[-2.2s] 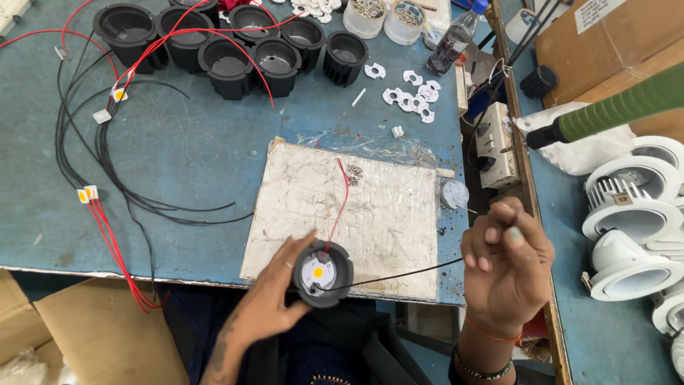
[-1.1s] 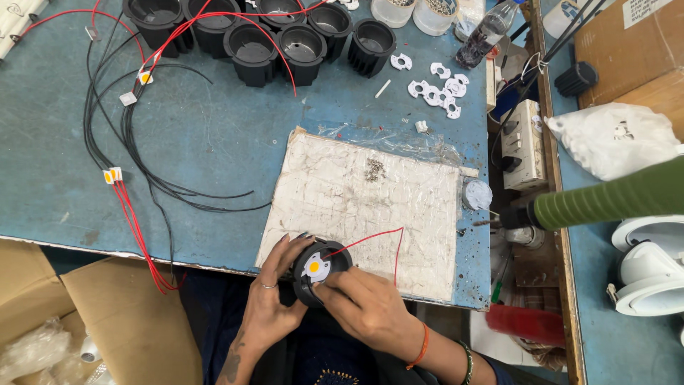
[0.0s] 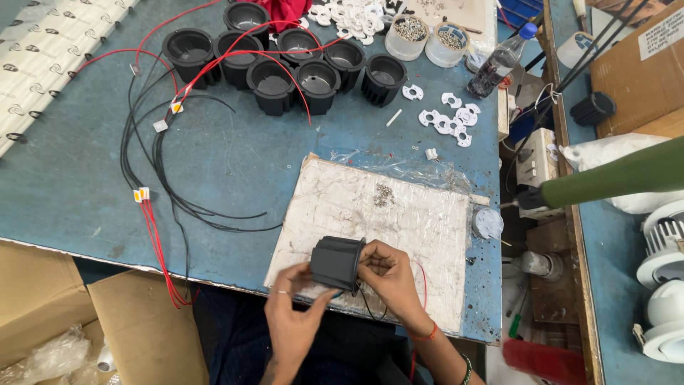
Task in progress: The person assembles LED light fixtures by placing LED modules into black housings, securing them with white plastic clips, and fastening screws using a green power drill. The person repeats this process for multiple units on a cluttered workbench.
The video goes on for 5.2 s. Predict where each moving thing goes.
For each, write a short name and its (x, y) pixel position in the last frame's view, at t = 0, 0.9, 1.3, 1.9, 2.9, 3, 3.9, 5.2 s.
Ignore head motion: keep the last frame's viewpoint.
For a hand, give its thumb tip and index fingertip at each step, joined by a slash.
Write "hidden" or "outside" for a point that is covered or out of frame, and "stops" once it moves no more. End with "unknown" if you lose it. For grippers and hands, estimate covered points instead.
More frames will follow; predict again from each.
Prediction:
black finned housing: (337, 263) (344, 267) (358, 282) (355, 326) (339, 333) (338, 325) (340, 297) (286, 256)
wired LED module in white clip: hidden hidden (356, 278) (337, 315) (338, 325) (337, 317) (331, 289) (286, 254)
left hand: (335, 288)/(306, 257) (293, 274)/(301, 272) (138, 274)/(136, 272) (132, 283)/(136, 275) (203, 250)/(181, 225) (294, 343)/(274, 247) (262, 281)/(270, 286) (259, 261)/(253, 260)
right hand: (356, 267)/(355, 263) (365, 265)/(343, 244) (376, 266)/(358, 244) (373, 303)/(356, 279) (354, 311)/(338, 291) (354, 304)/(341, 284) (355, 281)/(339, 255) (511, 335)/(471, 329)

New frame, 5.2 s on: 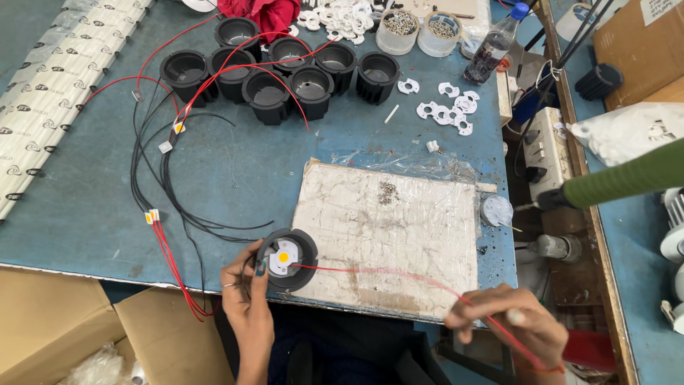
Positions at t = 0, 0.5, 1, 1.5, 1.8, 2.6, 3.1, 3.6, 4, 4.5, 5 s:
black finned housing: (286, 260) (302, 263) (299, 264) (307, 262) (304, 265) (318, 279) (323, 288) (340, 278) (337, 286) (340, 287) (342, 270)
wired LED module in white clip: (283, 258) (297, 261) (296, 261) hidden hidden (314, 275) (321, 282) (332, 278) (331, 281) (336, 281) (342, 264)
left hand: (261, 268)/(255, 268) (283, 276)/(273, 276) (286, 277)/(277, 279) (261, 278)/(260, 270) (270, 249)/(277, 244) (108, 278)/(108, 284) (331, 317)/(305, 244) (350, 302)/(323, 280) (350, 301)/(324, 296) (353, 298)/(332, 301) (340, 301)/(335, 255)
right hand: (511, 318)/(470, 315) (374, 278)/(346, 251) (312, 266)/(304, 250) (324, 257)/(321, 253) (318, 260)/(319, 258) (344, 265)/(327, 259) (349, 271)/(337, 265) (346, 272)/(345, 237) (347, 271)/(339, 248) (350, 270)/(343, 235) (355, 252)/(351, 238)

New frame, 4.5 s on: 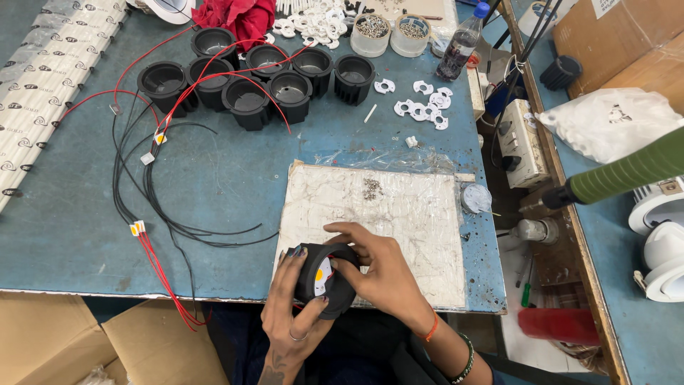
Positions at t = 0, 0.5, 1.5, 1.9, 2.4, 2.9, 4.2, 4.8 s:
black finned housing: (326, 280) (328, 265) (329, 255) (330, 255) (330, 254) (328, 261) (348, 257) (358, 239)
wired LED module in white clip: (322, 275) (328, 260) (322, 255) (321, 255) (321, 255) (323, 261) (348, 260) (362, 239)
left hand: (340, 291)/(319, 293) (328, 296)/(320, 251) (331, 284)/(311, 247) (330, 284)/(309, 249) (335, 282)/(309, 252) (294, 292)/(280, 244) (296, 293)/(299, 300) (289, 290)/(291, 293)
right hand: (335, 263)/(326, 230) (339, 247)/(335, 233) (336, 251)/(320, 235) (336, 251)/(319, 235) (333, 243)/(323, 231) (333, 247)/(325, 237) (355, 244)/(350, 233) (369, 226)/(363, 210)

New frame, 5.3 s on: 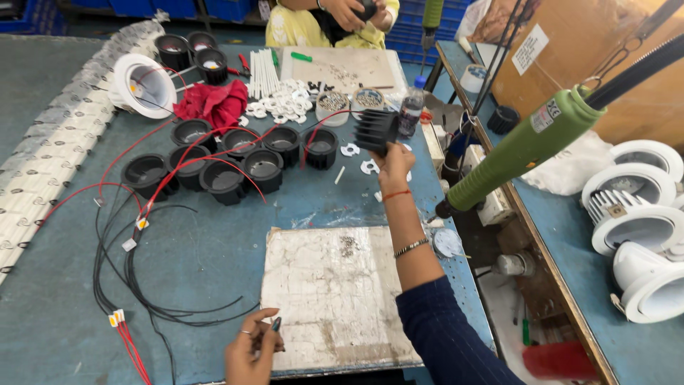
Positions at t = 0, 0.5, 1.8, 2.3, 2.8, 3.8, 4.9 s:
black finned housing: (376, 132) (364, 134) (357, 141) stops
wired LED module in white clip: (353, 197) (361, 131) (334, 144) (334, 144) hidden hidden hidden
black finned housing: (223, 180) (223, 180) (271, 259) (298, 302) (314, 315) stops
LED chip with red and black wires: (118, 318) (118, 318) (118, 318) (114, 260) (86, 259) hidden (105, 365)
white plastic clip: (370, 167) (370, 167) (370, 167) (370, 167) (370, 167) hidden (327, 236)
left hand: (271, 327)/(275, 310) (278, 320)/(277, 313) (112, 342)/(105, 354) (115, 269)/(110, 278) (70, 281)/(65, 280) (16, 300)/(11, 306) outside/(84, 372)
right hand: (388, 139)/(385, 137) (376, 128)/(380, 133) (281, 273)/(274, 256) (313, 329)/(302, 320) (340, 305)/(334, 289) (368, 179)/(365, 172) (333, 240)/(334, 233)

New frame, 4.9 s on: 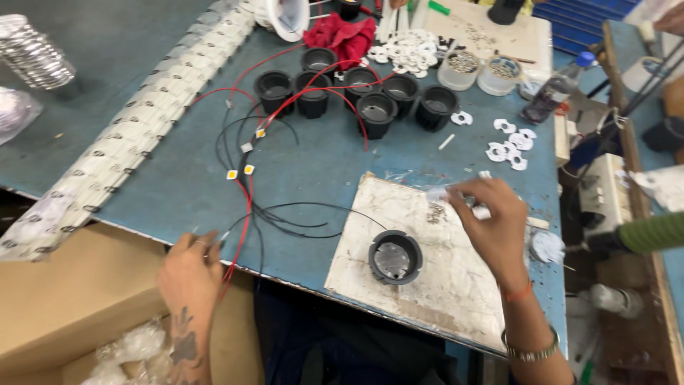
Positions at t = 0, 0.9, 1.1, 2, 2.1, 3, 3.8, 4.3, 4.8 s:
LED chip with red and black wires: (223, 236) (373, 301) (379, 306) (413, 325) (414, 326) (424, 340) (427, 314) stops
white plastic clip: (439, 194) (388, 283) (391, 289) (418, 317) (415, 318) (404, 305) (417, 309) (423, 310) (426, 313)
left hand: (216, 247)/(214, 234) (357, 308)/(361, 301) (366, 307)/(372, 297) (399, 332)/(399, 320) (400, 328)/(401, 312) (396, 314)/(399, 300) (406, 316)/(415, 294) (406, 310)/(419, 293) (411, 309)/(420, 293)
right hand: (450, 198)/(454, 191) (407, 297)/(406, 292) (412, 307)/(410, 301) (432, 326)/(428, 317) (429, 329)/(427, 321) (433, 345)/(436, 333) (438, 317)/(439, 309) (437, 317)/(440, 312) (439, 319)/(445, 316)

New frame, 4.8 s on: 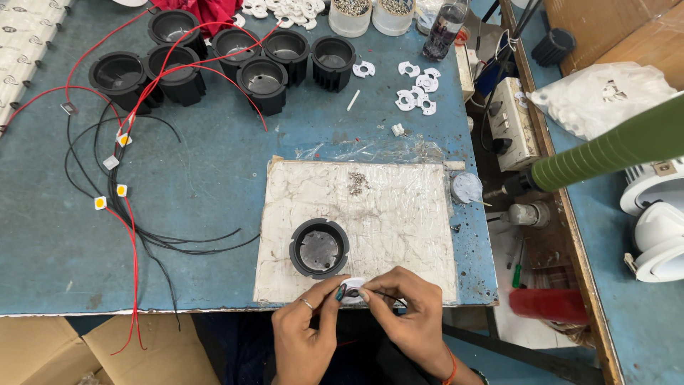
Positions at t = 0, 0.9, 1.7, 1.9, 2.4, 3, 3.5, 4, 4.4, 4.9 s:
LED chip with red and black wires: (353, 293) (350, 301) (356, 295) (355, 293) (315, 295) (325, 289) (359, 295) (353, 289) stops
white plastic clip: (352, 291) (349, 300) (355, 295) (354, 293) (315, 295) (324, 289) (359, 293) (352, 289) stops
thin paste applicator stick: (486, 204) (486, 204) (486, 204) (486, 204) (486, 204) (480, 198) (476, 194) (481, 190) (475, 192) (468, 190)
left hand: (334, 293)/(340, 275) (341, 306)/(346, 281) (340, 301)/(346, 293) (340, 299)/(345, 293) (302, 303)/(307, 293) (309, 297)/(313, 288) (347, 295)/(349, 291) (338, 293)/(339, 284) stops
right hand: (365, 293)/(370, 289) (355, 298)/(351, 288) (364, 289)/(356, 280) (366, 285)/(355, 272) (363, 255)/(352, 238) (367, 237)/(359, 225) (482, 201)/(480, 191) (489, 196)/(490, 186) (478, 191)/(477, 184) (479, 194)/(475, 189)

